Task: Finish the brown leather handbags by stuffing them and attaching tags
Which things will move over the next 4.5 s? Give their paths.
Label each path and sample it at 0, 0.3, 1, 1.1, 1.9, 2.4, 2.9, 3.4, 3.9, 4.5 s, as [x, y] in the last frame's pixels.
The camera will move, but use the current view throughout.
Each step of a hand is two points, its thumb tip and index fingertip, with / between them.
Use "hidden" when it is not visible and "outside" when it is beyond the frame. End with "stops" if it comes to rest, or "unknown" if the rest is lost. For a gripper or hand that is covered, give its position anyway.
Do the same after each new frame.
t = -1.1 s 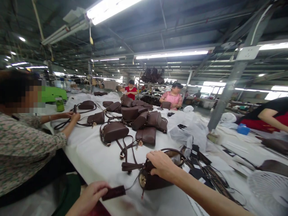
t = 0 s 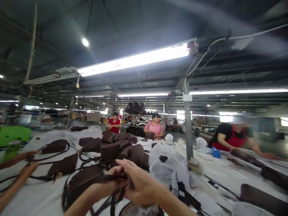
brown leather handbag with strap: [140, 209] [139, 213] outside outside outside outside outside outside outside outside
right hand: [131, 190]/[116, 164] [117, 188]/[108, 174] [141, 134]/[141, 130] [142, 134]/[142, 130] [189, 196]/[186, 192] [122, 182]/[125, 192] [124, 185]/[127, 190] [121, 184]/[125, 190] [122, 183]/[123, 189] [120, 188]/[122, 193]

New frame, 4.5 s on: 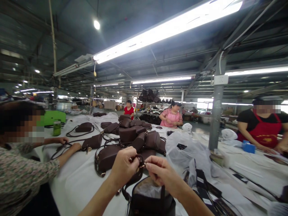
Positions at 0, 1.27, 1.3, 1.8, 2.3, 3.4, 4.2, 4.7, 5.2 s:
brown leather handbag with strap: [151, 198] [147, 194] [145, 195] [144, 197] [144, 199] [136, 194] [138, 190] [141, 199] [139, 201]
right hand: [144, 165]/[145, 170] [170, 171]/[179, 180] [169, 174]/[179, 181] [125, 160]/[126, 154] [121, 147]/[125, 157] [161, 181]/[162, 187] [139, 156]/[138, 159] [145, 164]/[145, 170] [140, 157]/[141, 156]

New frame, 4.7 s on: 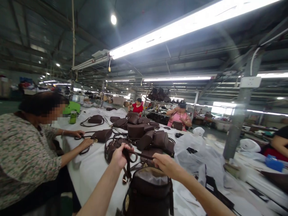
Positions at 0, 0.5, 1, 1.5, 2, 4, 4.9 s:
brown leather handbag with strap: [149, 192] [148, 193] [149, 194] [150, 192] [151, 193] [144, 197] [143, 194]
black hang tag: hidden hidden outside outside outside hidden [114, 213]
white serrated paper tie: hidden hidden [194, 209] [194, 209] [189, 197] [144, 191] [157, 180]
left hand: [128, 144]/[127, 147] [154, 159]/[149, 158] [133, 151]/[131, 150] [138, 155]/[135, 157] [139, 156]/[135, 157] [145, 161]/[146, 157] [140, 150]/[138, 149]
right hand: [154, 160]/[154, 166] [150, 153]/[151, 152] [196, 178]/[195, 182] outside outside [140, 169]/[139, 174] [149, 163]/[147, 164]

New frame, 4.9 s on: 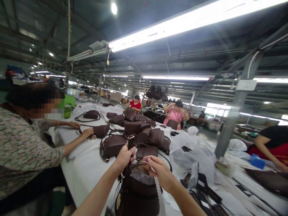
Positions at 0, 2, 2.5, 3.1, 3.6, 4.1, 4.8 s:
brown leather handbag with strap: [140, 192] hidden [153, 160] [146, 183] [145, 192] [145, 189] [146, 190]
white serrated paper tie: [155, 180] hidden hidden [154, 174] [151, 157] [146, 151] [148, 155]

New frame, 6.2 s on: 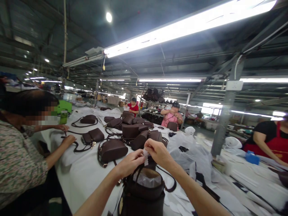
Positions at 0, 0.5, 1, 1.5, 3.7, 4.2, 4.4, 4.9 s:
brown leather handbag with strap: [144, 193] [144, 196] [144, 197] [143, 196] [146, 202] [144, 206] [143, 206] [143, 202]
white serrated paper tie: [146, 156] [148, 157] [127, 144] [133, 143] hidden hidden hidden hidden
left hand: [146, 157]/[147, 160] [154, 180]/[150, 178] [138, 157]/[136, 157] [142, 155]/[137, 160] unknown
right hand: [147, 147]/[146, 150] [146, 144]/[145, 147] [152, 162]/[155, 164] [150, 165]/[153, 168] [153, 189]/[147, 193] [145, 179]/[145, 182] [146, 178]/[143, 178] [148, 176]/[146, 178]

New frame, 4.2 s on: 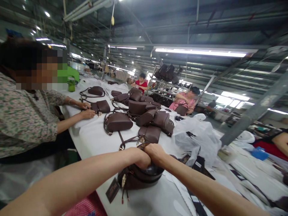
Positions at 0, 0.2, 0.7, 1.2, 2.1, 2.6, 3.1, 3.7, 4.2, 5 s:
brown leather handbag with strap: [143, 173] [143, 173] [144, 172] [144, 171] [155, 168] [152, 168] [148, 174] [145, 173] [151, 181] [165, 182]
black hang tag: [112, 190] [112, 191] [112, 191] [115, 188] hidden hidden [119, 178] [117, 176] [118, 172] [133, 202]
right hand: [147, 153]/[146, 155] [148, 152]/[145, 151] [151, 152]/[148, 152] [147, 156]/[142, 161] [158, 148]/[156, 145] [176, 156]/[169, 151] [170, 171]/[169, 174] [152, 175]/[155, 168] [155, 174]/[157, 175] [165, 183]/[165, 171]

